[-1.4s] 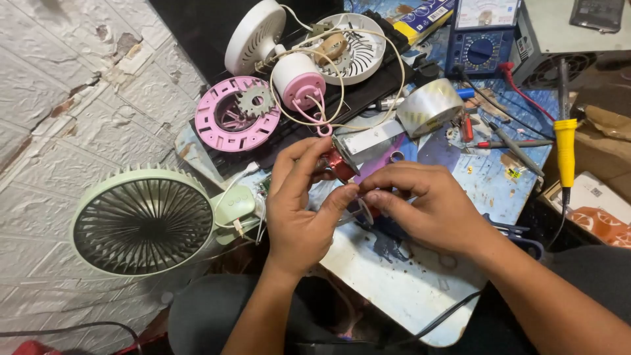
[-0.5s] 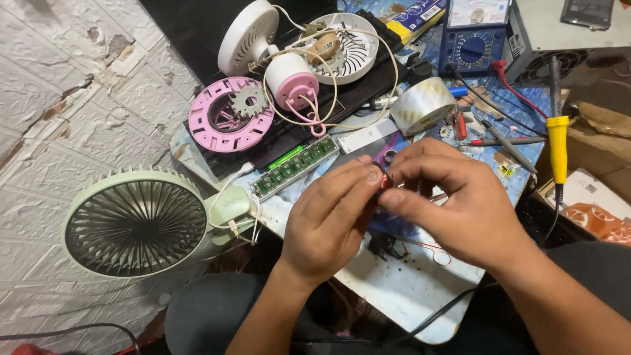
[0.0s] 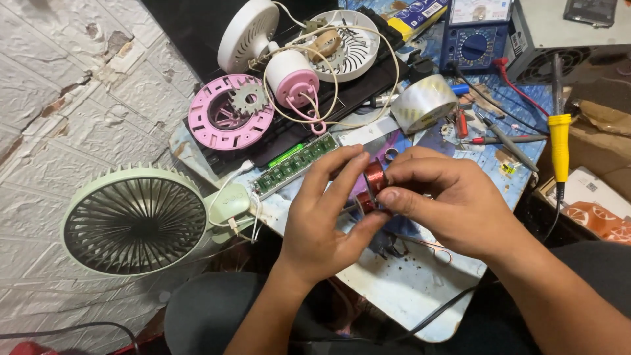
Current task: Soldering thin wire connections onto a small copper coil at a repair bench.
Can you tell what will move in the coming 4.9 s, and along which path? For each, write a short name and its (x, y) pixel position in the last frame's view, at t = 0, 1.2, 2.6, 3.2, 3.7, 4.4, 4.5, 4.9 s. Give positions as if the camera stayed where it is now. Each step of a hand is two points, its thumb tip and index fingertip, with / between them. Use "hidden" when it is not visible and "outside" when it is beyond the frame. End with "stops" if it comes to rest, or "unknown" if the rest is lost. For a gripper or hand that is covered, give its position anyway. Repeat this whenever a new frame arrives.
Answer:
black bobbin of copper wire: (375, 179) (366, 165) (367, 158) (393, 165) (378, 181) (364, 199) (365, 201) (371, 202)
left hand: (383, 211)/(365, 157) (364, 192)/(350, 145) (325, 174)/(328, 138) (324, 176)/(326, 148) (375, 204)/(359, 164) (366, 214)/(361, 176) (369, 216)/(363, 177) (375, 217)/(372, 179)
right hand: (384, 197)/(376, 187) (374, 178)/(367, 169) (387, 156)/(377, 166) (416, 162)/(403, 167) (394, 200)/(387, 180) (390, 226)/(383, 184) (387, 243)/(380, 191) (396, 210)/(391, 211)

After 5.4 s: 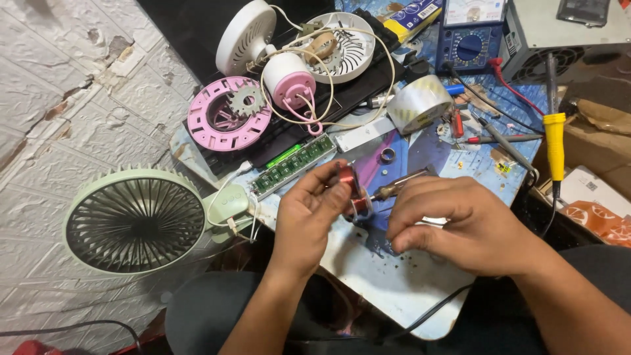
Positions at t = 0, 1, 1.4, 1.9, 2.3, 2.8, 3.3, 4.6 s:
black bobbin of copper wire: (348, 181) (377, 206) (349, 232) (358, 253) (357, 256) (358, 257) hidden hidden
left hand: (345, 187)/(345, 162) (381, 224)/(383, 182) (351, 254)/(365, 211) (351, 271)/(364, 237) (357, 274)/(369, 234) (363, 275)/(371, 237) (372, 276)/(375, 254) (381, 254)/(382, 253)
right hand: (392, 243)/(393, 246) (401, 193)/(398, 194) (383, 219)/(381, 217) (383, 243)/(386, 243) (391, 236)/(398, 238) (420, 287)/(413, 267) (391, 275)/(390, 270) (414, 253)/(411, 250)

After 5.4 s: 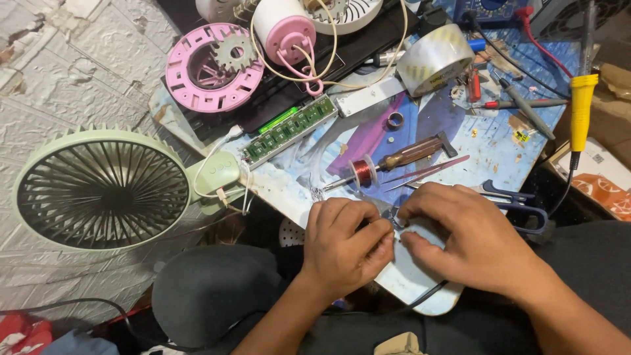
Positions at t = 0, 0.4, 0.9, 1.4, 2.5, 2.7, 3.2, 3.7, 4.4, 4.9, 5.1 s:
black bobbin of copper wire: hidden hidden hidden hidden (371, 252) (371, 251) (370, 245) (360, 233) (351, 219) (348, 216) (348, 214)
white spool of copper wire: (363, 174) (363, 174) (363, 174) (363, 174) (363, 174) (367, 168) (384, 171) (401, 173) (398, 178) (397, 171) (397, 171)
brown-handled screwdriver: (396, 160) (396, 160) (396, 160) (396, 160) (396, 160) (336, 183) (428, 141) (412, 129) (403, 135) (405, 122) (405, 122)
left hand: (387, 232)/(388, 228) (388, 232)/(388, 228) (393, 227)/(393, 224) (388, 225)/(388, 223) (381, 242)/(378, 242) (380, 241)/(378, 243) (379, 233)/(377, 236) (373, 218)/(374, 217) (370, 204)/(371, 197) (369, 198)/(370, 191) (370, 195)/(370, 189)
right hand: (408, 238)/(403, 219) (408, 229)/(410, 226) (406, 229)/(409, 224) (413, 225)/(411, 222) (352, 189)/(369, 139) (360, 178)/(366, 143) (388, 185)/(386, 154) (406, 184)/(395, 160) (404, 194)/(386, 173) (382, 198)/(376, 184) (378, 195)/(375, 191)

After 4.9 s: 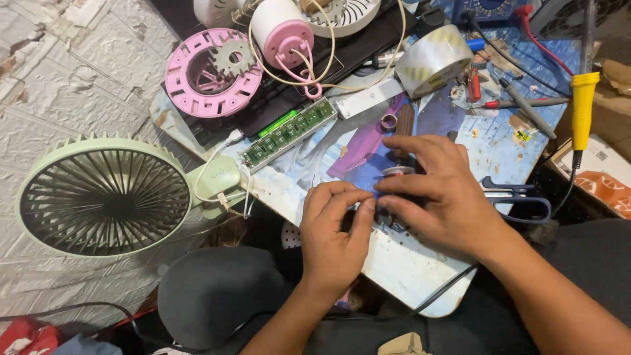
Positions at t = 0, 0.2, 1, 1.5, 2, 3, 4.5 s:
left hand: (368, 202)/(369, 195) (370, 199)/(370, 193) (374, 196)/(377, 191) (372, 204)/(376, 202) (376, 207)/(377, 208) stops
right hand: (382, 202)/(376, 188) (378, 199)/(375, 195) (379, 202)/(374, 202) (382, 207)/(379, 198) stops

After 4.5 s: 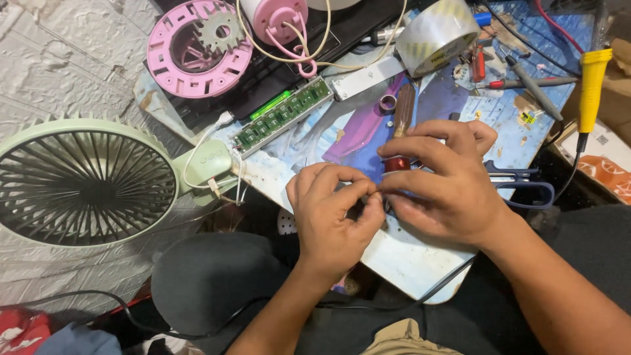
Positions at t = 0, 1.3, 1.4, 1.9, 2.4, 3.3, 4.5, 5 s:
pink tweezers: hidden (431, 154) (431, 154) (416, 161) (426, 156) (392, 186) (395, 193) (394, 195)
right hand: (391, 185)/(383, 186) (457, 157)/(456, 150) (459, 173)/(462, 167) (426, 165)/(418, 151) (478, 162)/(436, 139) (399, 192)/(392, 177) (407, 192)/(405, 185) (406, 199)/(401, 187)

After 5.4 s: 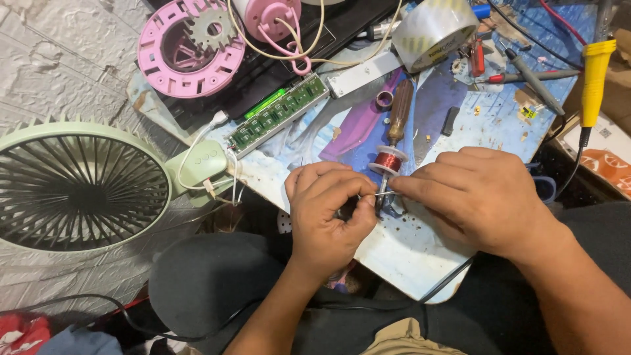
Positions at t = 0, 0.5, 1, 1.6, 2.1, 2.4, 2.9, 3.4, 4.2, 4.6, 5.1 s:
pink tweezers: (388, 193) (388, 193) (391, 191) (413, 201) (408, 201) (411, 192) (414, 196) (434, 178) (462, 146) stops
small metal scissors: (430, 203) (430, 203) (430, 203) (430, 203) (430, 203) (430, 203) (430, 203) (430, 203) (430, 203) (422, 208) (466, 209)
left hand: (366, 201)/(373, 201) (369, 198)/(374, 199) (370, 199)/(375, 203) (376, 195)/(375, 201) (374, 196)/(372, 204) (374, 196)/(373, 205) (377, 193)/(375, 199) (375, 197)/(374, 208) (369, 191)/(372, 194) (370, 189)/(371, 185) (355, 193)/(359, 168)
right hand: (407, 193)/(395, 183) (401, 200)/(399, 184) (406, 190)/(398, 178) (402, 193)/(383, 167) (395, 201)/(377, 166) (404, 194)/(378, 156) (393, 195)/(381, 155) (409, 180)/(415, 139) (430, 199)/(434, 193) (434, 210)/(440, 208) (451, 216)/(451, 217)

